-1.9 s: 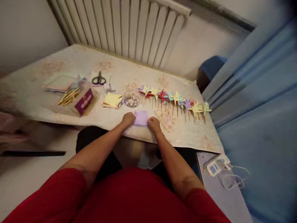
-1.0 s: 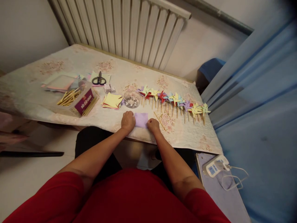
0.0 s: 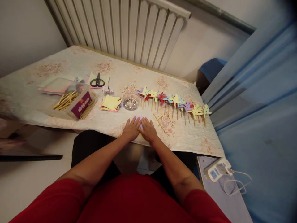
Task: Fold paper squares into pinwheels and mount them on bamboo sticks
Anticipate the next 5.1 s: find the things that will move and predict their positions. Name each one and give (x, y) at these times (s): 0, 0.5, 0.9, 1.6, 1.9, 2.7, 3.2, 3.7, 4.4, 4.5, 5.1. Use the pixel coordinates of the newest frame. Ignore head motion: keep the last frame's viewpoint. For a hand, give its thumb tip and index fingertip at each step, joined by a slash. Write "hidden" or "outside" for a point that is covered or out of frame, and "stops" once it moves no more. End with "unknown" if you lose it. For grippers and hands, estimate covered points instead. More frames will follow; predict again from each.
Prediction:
left hand: (140, 128)/(142, 121) (139, 128)/(140, 120) (140, 128)/(141, 120) (140, 127)/(140, 119) (140, 127)/(140, 120) (140, 128)/(140, 120) (139, 128)/(140, 120) (135, 121)/(138, 114) (141, 120)/(141, 113) (141, 120)/(140, 114) (140, 124)/(139, 117)
right hand: (138, 129)/(140, 120) (139, 127)/(143, 119) (145, 130)/(147, 122) (140, 116)/(145, 111) (141, 116)/(146, 111) (142, 128)/(144, 119) (138, 133)/(139, 123) (138, 133)/(139, 124) (138, 134)/(139, 123) (138, 134)/(139, 123) (141, 131)/(142, 122)

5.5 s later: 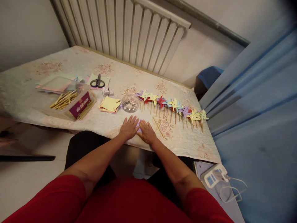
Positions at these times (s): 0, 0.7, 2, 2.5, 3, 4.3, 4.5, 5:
right hand: (136, 133)/(138, 123) (137, 132)/(141, 121) (137, 131)/(139, 122) (138, 131)/(140, 122) (142, 130)/(144, 122) (136, 132)/(139, 122) stops

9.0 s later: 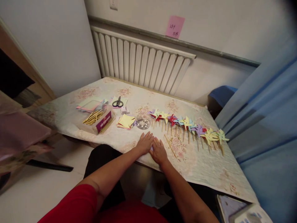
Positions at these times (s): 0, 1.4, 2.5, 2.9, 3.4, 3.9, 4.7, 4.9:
left hand: (153, 142)/(154, 138) (151, 145)/(153, 138) (151, 146)/(153, 139) (151, 146)/(153, 139) (152, 146)/(153, 139) (152, 147)/(153, 139) (151, 145)/(152, 138) (149, 138)/(150, 134)
right hand: (149, 149)/(150, 140) (148, 151)/(150, 139) (148, 151)/(150, 139) (148, 151)/(150, 139) (149, 151)/(150, 139) (148, 151)/(150, 139) (151, 151)/(154, 141) (161, 147)/(163, 142)

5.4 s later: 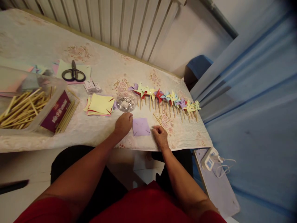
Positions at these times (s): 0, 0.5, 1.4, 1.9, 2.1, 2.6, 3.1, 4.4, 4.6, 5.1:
purple paper square: (141, 127) (141, 126) (143, 126) (143, 126) (143, 126) (143, 126) (145, 122) (141, 120) (141, 120) (144, 120)
left hand: (130, 117)/(133, 117) (131, 117)/(133, 117) (131, 117)/(133, 117) (134, 121)/(134, 123) (135, 122)/(135, 123) (137, 125)/(138, 121) (139, 120)/(139, 115) (137, 117)/(136, 113) (138, 116)/(137, 114) (140, 113)/(140, 118)

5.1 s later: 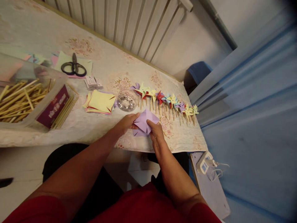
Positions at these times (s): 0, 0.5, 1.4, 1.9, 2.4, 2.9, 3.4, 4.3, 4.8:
left hand: (142, 114)/(141, 119) (143, 121)/(140, 121) (140, 118)/(138, 120) (140, 117)/(138, 119) (142, 119)/(140, 121) stops

